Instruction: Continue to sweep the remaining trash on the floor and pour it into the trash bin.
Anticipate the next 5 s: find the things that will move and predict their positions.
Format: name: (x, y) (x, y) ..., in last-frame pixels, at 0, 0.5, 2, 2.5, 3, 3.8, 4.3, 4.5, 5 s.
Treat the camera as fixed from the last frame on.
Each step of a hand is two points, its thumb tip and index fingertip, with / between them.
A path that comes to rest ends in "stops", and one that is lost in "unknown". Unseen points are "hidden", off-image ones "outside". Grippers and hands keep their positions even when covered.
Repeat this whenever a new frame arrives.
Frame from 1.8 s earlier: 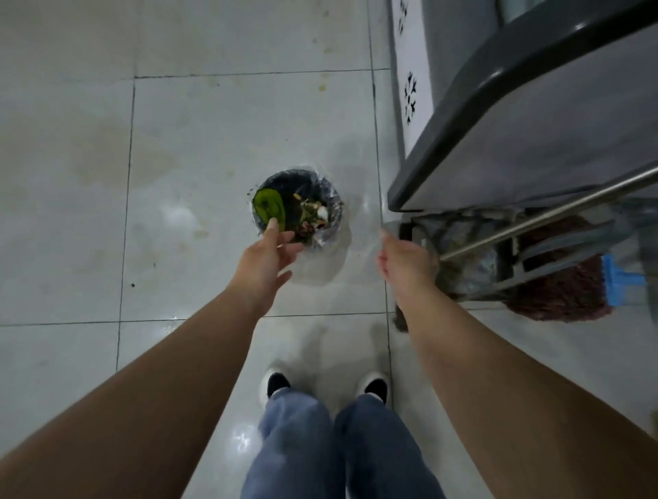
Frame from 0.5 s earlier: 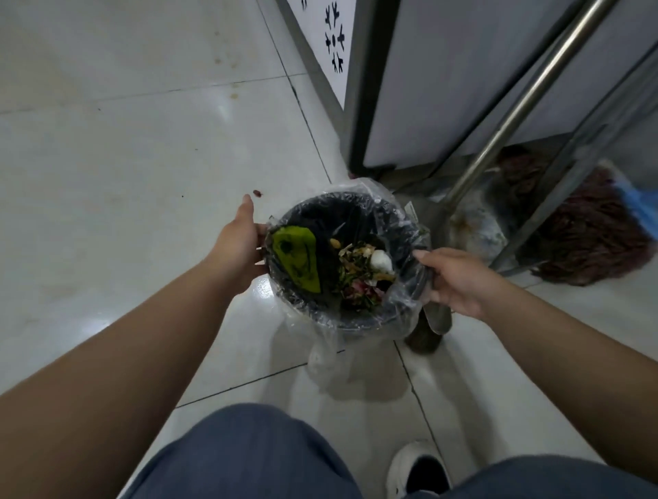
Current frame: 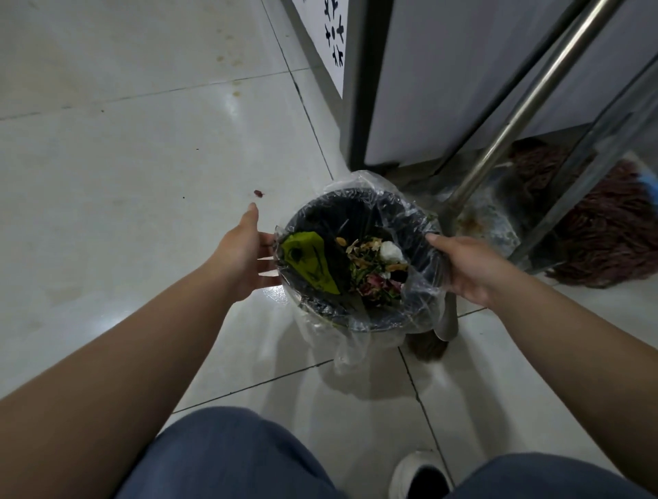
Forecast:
small trash bin with plastic liner: (363, 262) (364, 258) (353, 242) stops
gray broom with yellow loop tip: (529, 108) (529, 108) outside hidden hidden hidden outside outside outside
metal dustpan with tall handle: (493, 216) (493, 216) (493, 216) (493, 216) (493, 216) (493, 216) (493, 216) (493, 216) (528, 212)
left hand: (256, 203)/(283, 241) (235, 195)/(264, 229) unknown
right hand: (422, 237)/(413, 245) (413, 212)/(419, 231) outside unknown

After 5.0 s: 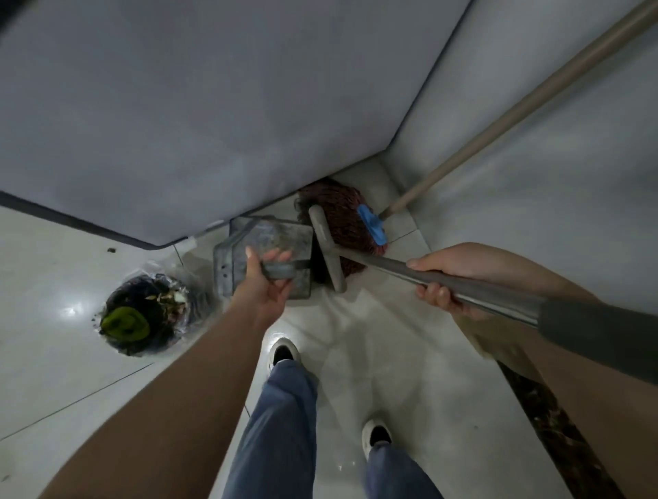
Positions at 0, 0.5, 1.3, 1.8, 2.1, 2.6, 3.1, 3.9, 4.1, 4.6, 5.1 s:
gray broom with yellow loop tip: (442, 282) (584, 439) outside outside outside outside outside outside outside outside outside
metal dustpan with tall handle: (267, 257) (306, 364) outside outside (0, 479) (9, 400) outside (9, 401) (13, 406) (7, 424) (6, 430)
left hand: (251, 246)/(279, 250) (263, 436)/(288, 468) outside outside outside outside outside outside outside outside outside
right hand: (405, 267)/(413, 280) (529, 413)/(556, 449) outside outside outside outside outside outside outside outside outside

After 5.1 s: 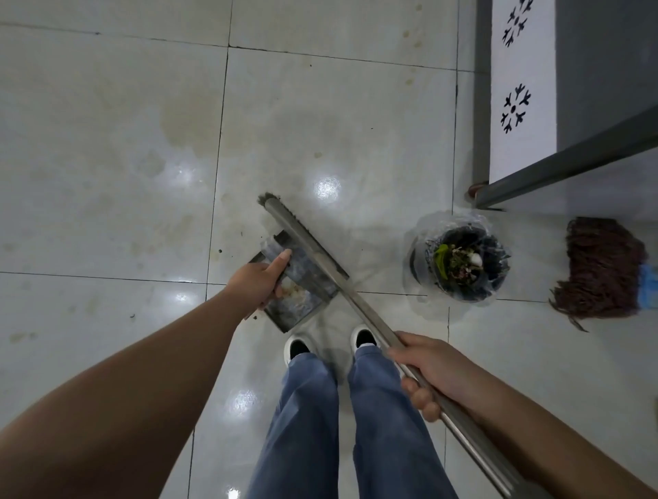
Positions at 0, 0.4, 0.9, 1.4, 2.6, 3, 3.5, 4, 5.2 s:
gray broom with yellow loop tip: (401, 355) (499, 423) outside outside outside outside outside outside outside
metal dustpan with tall handle: (293, 286) (289, 315) outside outside outside outside outside outside outside
left hand: (288, 248)/(274, 292) (292, 258)/(270, 316) (521, 492)/outside unknown
right hand: (388, 350)/(377, 352) (475, 407)/(466, 405) outside outside outside outside outside outside outside

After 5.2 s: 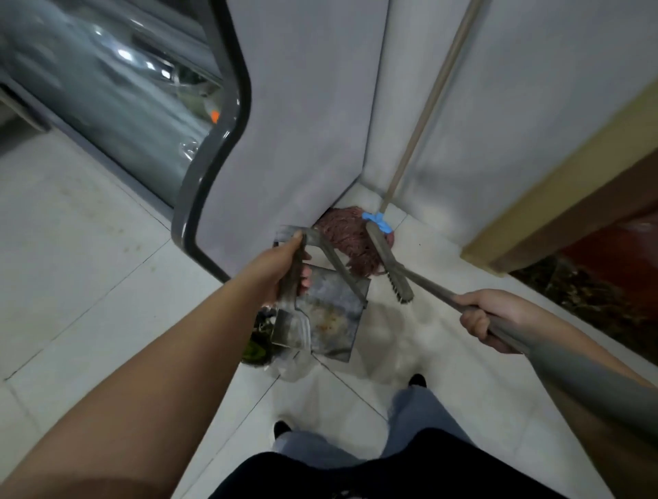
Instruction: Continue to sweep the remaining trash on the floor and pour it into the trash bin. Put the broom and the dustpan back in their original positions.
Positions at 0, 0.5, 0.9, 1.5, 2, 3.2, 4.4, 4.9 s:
gray broom with yellow loop tip: (468, 309) (503, 234) (444, 183) (418, 158) (421, 159) (437, 163) (637, 337) (535, 300)
metal dustpan with tall handle: (321, 312) (346, 305) (347, 306) (307, 276) (316, 275) (322, 282) stops
left hand: (304, 233)/(308, 261) (347, 243)/(357, 253) (326, 229)/(348, 230) (303, 228)/(320, 234) (295, 221)/(306, 227) (333, 200)/(335, 210) outside (556, 260)/(539, 260)
right hand: (452, 302)/(457, 310) (473, 235)/(497, 233) (422, 194)/(439, 182) (404, 167)/(414, 164) (407, 167)/(418, 161) (421, 173)/(433, 164) (561, 288)/(603, 329) (504, 310)/(490, 310)

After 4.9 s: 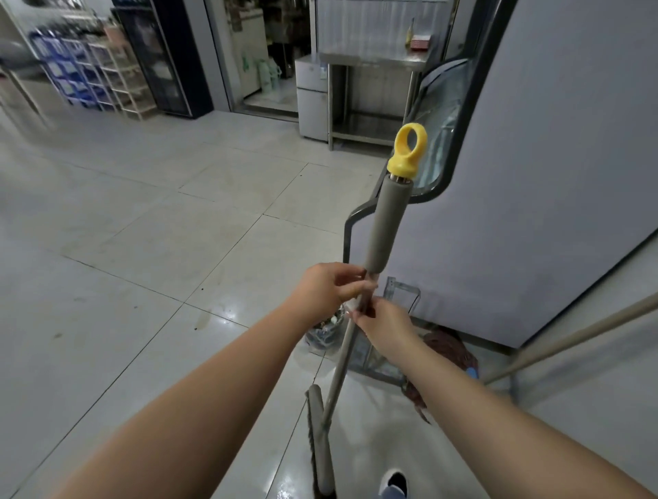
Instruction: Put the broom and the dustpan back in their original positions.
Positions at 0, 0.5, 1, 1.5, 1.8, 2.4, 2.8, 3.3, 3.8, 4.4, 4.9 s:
gray broom with yellow loop tip: (358, 314) (378, 255) (370, 247) (395, 274) (407, 276) (399, 281) (395, 277) (395, 280) (398, 289) stops
left hand: (371, 282)/(369, 279) (331, 275)/(339, 284) (324, 243)/(317, 254) (367, 265)/(367, 272) (388, 283)/(391, 281) (383, 282)/(385, 277) (371, 284)/(378, 280) (369, 287)/(375, 285) (375, 286)/(380, 283) (374, 285)/(379, 281) (371, 290)/(376, 286)
right hand: (346, 305)/(347, 308) (372, 245)/(378, 253) (367, 238)/(372, 248) (389, 271)/(393, 272) (399, 273)/(400, 271) (385, 277)/(386, 277) (384, 270)/(383, 270) (388, 272)/(391, 276) (385, 285)/(390, 292) (391, 287)/(403, 292) (393, 280)/(396, 287)

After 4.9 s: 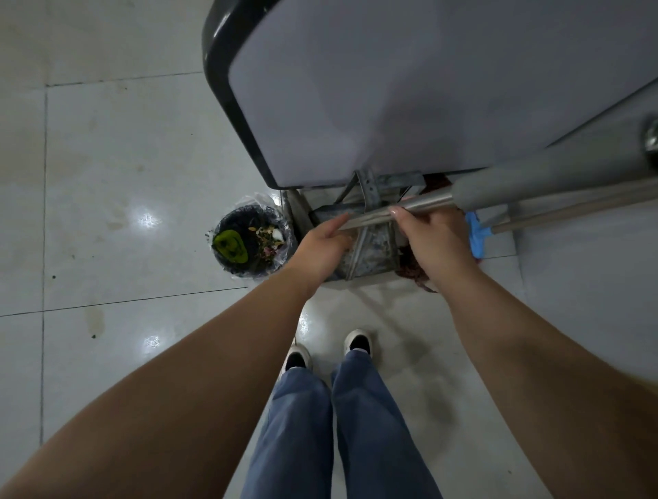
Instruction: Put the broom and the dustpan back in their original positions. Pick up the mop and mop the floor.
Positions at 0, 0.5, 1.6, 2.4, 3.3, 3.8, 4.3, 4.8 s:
gray broom with yellow loop tip: (406, 208) (386, 135) (385, 180) (385, 191) (412, 174) stops
red string mop with blue clamp and tan handle: (478, 234) (478, 234) (478, 234) (478, 234) (478, 234) (478, 234) (478, 234) (551, 227)
left hand: (346, 237)/(348, 213) (337, 212)/(340, 188) (347, 205)/(345, 186) (347, 199)/(348, 195) (581, 294)/(573, 319) outside outside outside
right hand: (391, 204)/(396, 208) (366, 133)/(375, 141) (361, 188)/(363, 190) (363, 203)/(369, 205) (611, 300)/(578, 303) outside outside outside

